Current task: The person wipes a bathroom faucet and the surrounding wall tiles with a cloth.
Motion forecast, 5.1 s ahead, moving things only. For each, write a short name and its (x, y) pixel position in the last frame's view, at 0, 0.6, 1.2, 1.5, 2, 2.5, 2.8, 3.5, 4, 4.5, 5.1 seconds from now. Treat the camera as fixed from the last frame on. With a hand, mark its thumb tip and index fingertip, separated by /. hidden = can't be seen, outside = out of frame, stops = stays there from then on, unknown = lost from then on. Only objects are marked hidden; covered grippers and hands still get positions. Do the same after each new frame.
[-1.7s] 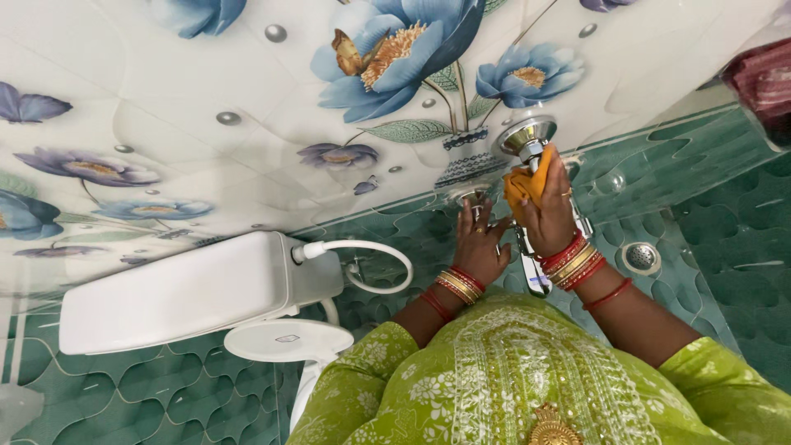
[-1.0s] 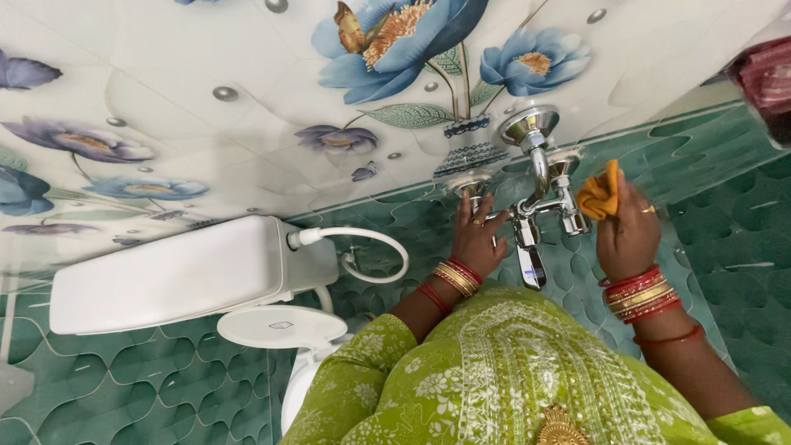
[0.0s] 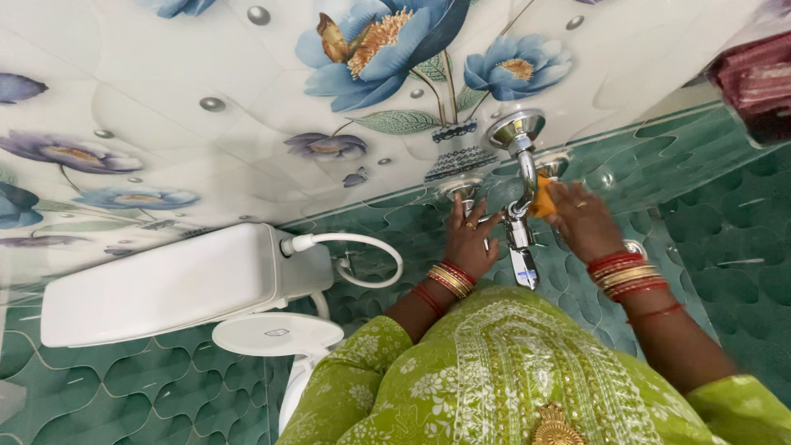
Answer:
orange cloth: (543, 198) (543, 202) (554, 205) (584, 220) (535, 226) (530, 217) (546, 233) (547, 245) (561, 212) (562, 246) (562, 238)
left hand: (493, 242)/(499, 215) (492, 238)/(500, 212) (489, 239)/(499, 213) (491, 240)/(498, 212) (480, 228)/(467, 192) (486, 231)/(468, 196) (488, 233)/(477, 199) (508, 242)/(504, 212) (509, 254)/(503, 203) (502, 238)/(503, 196) (499, 233)/(503, 198)
right hand: (553, 211)/(557, 180) (549, 220)/(538, 197) (537, 213)/(518, 200) (539, 225)/(528, 206) (494, 243)/(479, 216) (480, 236)/(480, 222) (492, 242)/(483, 212) (524, 259)/(505, 248) (557, 214)/(574, 178) (577, 197)/(557, 198) (598, 186)/(555, 192)

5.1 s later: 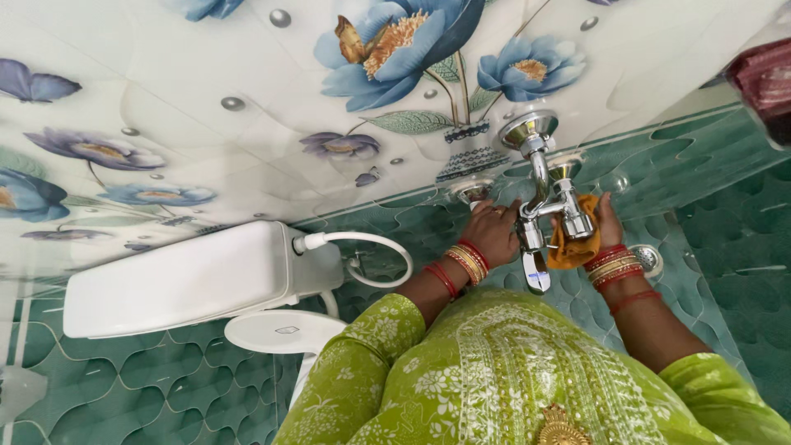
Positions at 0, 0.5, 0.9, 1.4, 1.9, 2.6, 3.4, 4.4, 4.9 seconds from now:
orange cloth: (573, 242) (581, 273) (547, 272) (549, 285) (551, 275) (555, 260) hidden (523, 267) (527, 263)
right hand: (612, 190)/(568, 195) (612, 243)/(582, 240) (531, 235)/(521, 232) (540, 259)/(541, 242) (512, 285)/(506, 270) (517, 294)/(512, 285) (507, 273)/(510, 271) (524, 295)/(511, 275) (520, 248)/(524, 249)

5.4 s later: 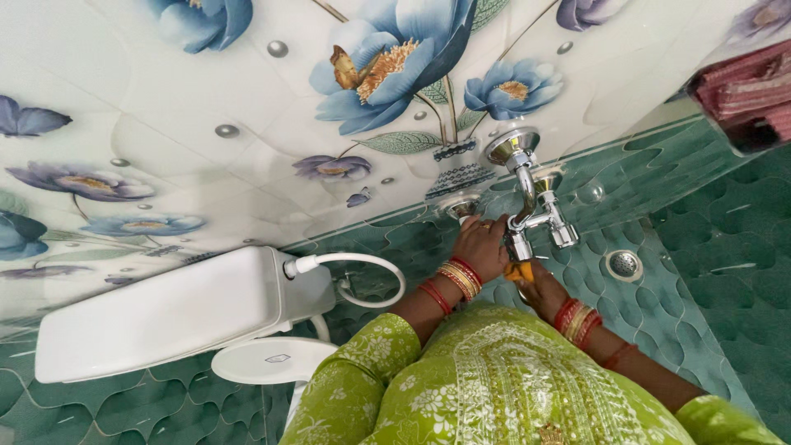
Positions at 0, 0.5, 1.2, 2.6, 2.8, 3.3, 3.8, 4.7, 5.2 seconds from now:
orange cloth: (519, 271) (520, 270) (523, 267) (519, 199) (516, 195) (513, 189) (519, 218) (527, 191) (515, 164)
left hand: (501, 249)/(503, 214) (499, 251)/(501, 214) (496, 251)/(500, 216) (506, 249)/(504, 232) (505, 247)/(502, 233) (508, 246)/(505, 216) stops
right hand: (521, 281)/(522, 264) (518, 281)/(517, 266) (514, 269)/(511, 263) (511, 221)/(496, 206) (506, 219)/(499, 202) (535, 183)/(553, 137) (524, 216)/(529, 193) (520, 207)/(526, 186) (517, 188)/(520, 159)

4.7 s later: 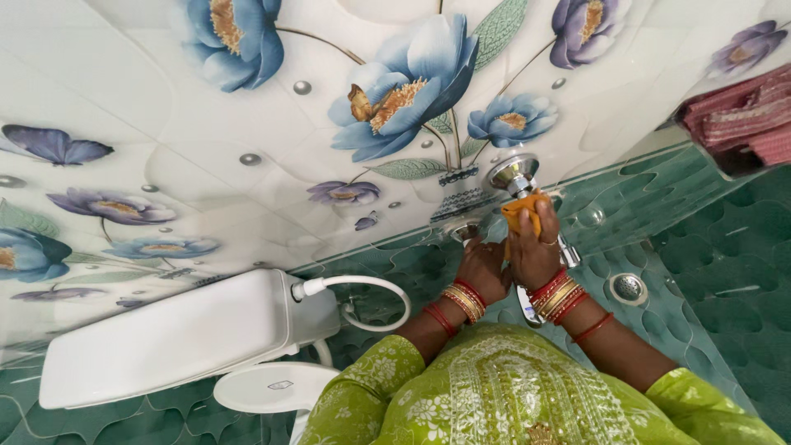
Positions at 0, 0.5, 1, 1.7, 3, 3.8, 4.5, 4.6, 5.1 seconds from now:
orange cloth: (522, 213) (511, 187) (506, 182) (505, 177) (531, 232) outside (675, 222) (627, 196) (595, 202)
left hand: (509, 271)/(508, 240) (501, 267)/(506, 237) (500, 264)/(506, 236) (500, 263)/(502, 247) (511, 270)/(507, 232) (503, 241)/(491, 222) (548, 269)/(533, 243) (550, 269)/(538, 247) (553, 275)/(546, 257)
right hand: (516, 227)/(521, 208) (513, 209)/(515, 182) (513, 204)/(503, 177) (511, 201)/(512, 169) (531, 253)/(548, 214) outside (658, 244)/(694, 209) (613, 222)/(645, 186) (585, 228)/(602, 183)

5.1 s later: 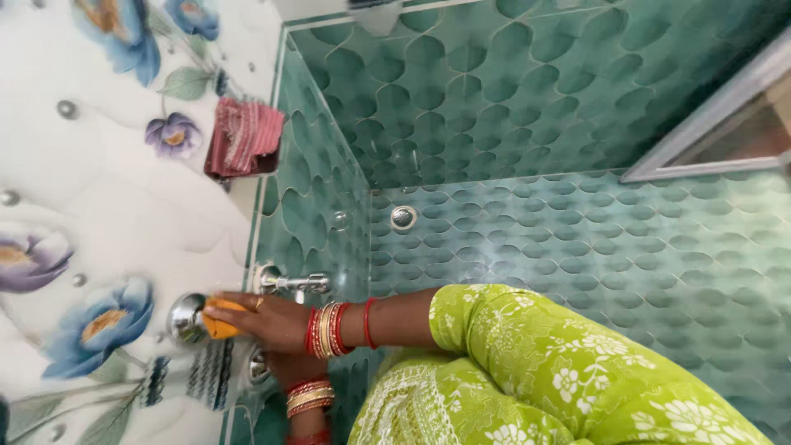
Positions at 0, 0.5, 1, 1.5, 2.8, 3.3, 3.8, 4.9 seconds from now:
orange cloth: (222, 316) (217, 322) (220, 327) (237, 321) (263, 275) (295, 291) (275, 285) (285, 283)
left hand: (317, 325)/(301, 320) (299, 339)/(286, 331) (287, 343)/(277, 339) (288, 344)/(272, 331) (287, 344)/(267, 324) stops
right hand: (250, 328)/(201, 311) (239, 352)/(211, 359) (251, 344)/(216, 356) (265, 325)/(232, 310) (293, 294)/(265, 290) (326, 292)/(300, 293) (287, 289)/(263, 267) (307, 310)/(281, 289)

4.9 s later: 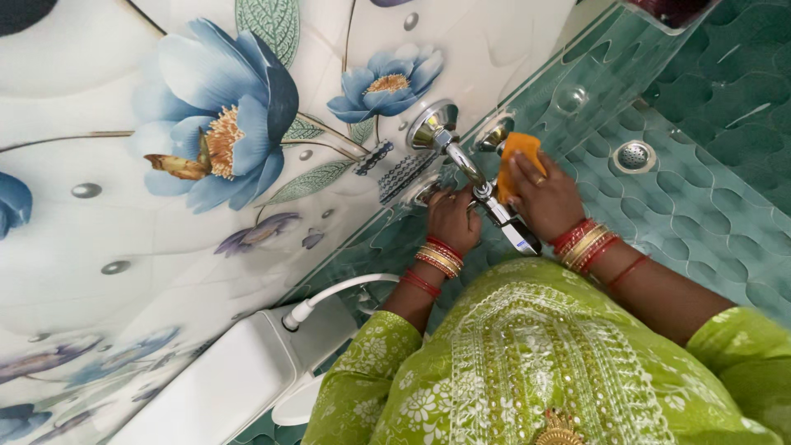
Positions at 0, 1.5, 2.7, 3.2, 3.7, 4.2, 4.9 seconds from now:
orange cloth: (518, 161) (550, 199) (512, 236) (512, 240) (489, 228) (512, 239) (479, 241)
left hand: (471, 211)/(472, 183) (468, 210)/(470, 181) (469, 213)/(471, 185) (468, 213)/(471, 184) (470, 211)/(471, 183) (469, 209)/(468, 182) (449, 220)/(445, 200)
right hand: (511, 200)/(511, 163) (562, 169)/(542, 168) (514, 240)/(508, 219) (521, 249)/(515, 218) (491, 236)/(492, 218) (515, 261)/(512, 216) (482, 258)/(482, 218)

